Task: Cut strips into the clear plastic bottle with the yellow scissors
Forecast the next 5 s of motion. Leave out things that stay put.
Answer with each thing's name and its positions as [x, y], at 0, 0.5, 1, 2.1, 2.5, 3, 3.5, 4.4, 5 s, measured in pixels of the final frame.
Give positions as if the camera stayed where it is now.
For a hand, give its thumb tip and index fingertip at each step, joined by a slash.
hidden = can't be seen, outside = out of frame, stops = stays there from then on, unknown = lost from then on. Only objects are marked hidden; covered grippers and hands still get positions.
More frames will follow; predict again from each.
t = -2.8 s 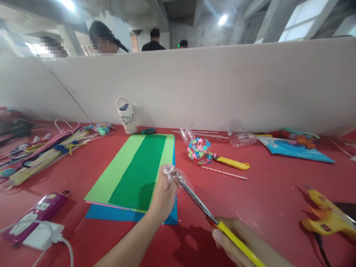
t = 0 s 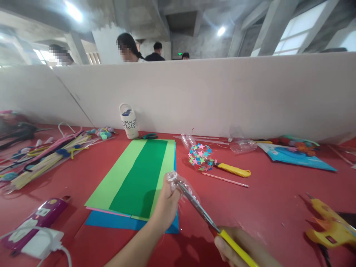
yellow-handled scissors: [217, 229] [219, 230] [218, 229] [218, 228] [219, 228] [240, 212] [231, 214] [197, 227] [233, 228]
cut clear plastic bottle top: [182, 187] [182, 187] [181, 187] [182, 188] [173, 181] [191, 196] [195, 198] [191, 198] [169, 178]
right hand: [206, 235]/[226, 254] [207, 236]/[222, 257] [207, 237]/[230, 253] [207, 237]/[230, 251] [210, 239]/[235, 251] [215, 216]/[227, 224] [215, 216]/[225, 220] [206, 239]/[204, 233] [223, 237]/[237, 251]

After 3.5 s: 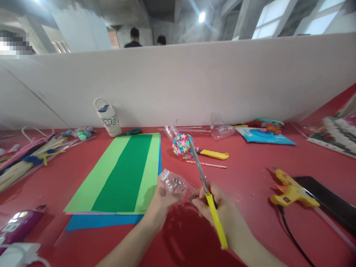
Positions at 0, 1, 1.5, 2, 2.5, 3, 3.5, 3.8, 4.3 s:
yellow-handled scissors: [208, 194] [180, 210] [210, 205] [202, 215] [200, 217] stops
cut clear plastic bottle top: [177, 185] [174, 186] [151, 170] stops
left hand: [183, 194]/[175, 178] [186, 188]/[177, 184] [154, 167]/[149, 164] stops
right hand: [195, 198]/[203, 200] [189, 219]/[186, 215] [201, 215]/[214, 224] [199, 226]/[210, 238] [196, 224]/[210, 238] [196, 222]/[210, 236] stops

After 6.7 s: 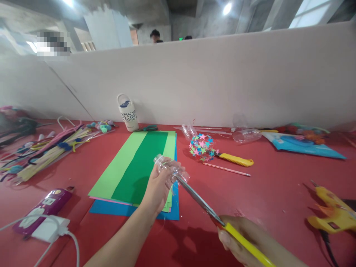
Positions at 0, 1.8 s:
right hand: [214, 226]/[236, 239] [207, 227]/[230, 241]

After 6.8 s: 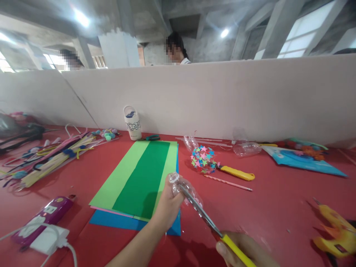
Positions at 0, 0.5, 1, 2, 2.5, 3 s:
cut clear plastic bottle top: [185, 190] [184, 189] [199, 203] [193, 203] [188, 196] [182, 189]
left hand: [189, 187]/[182, 182] [192, 191]/[184, 182] [214, 216]/[194, 190] [199, 199]/[192, 193] [189, 188]/[185, 186] [181, 182]/[181, 180]

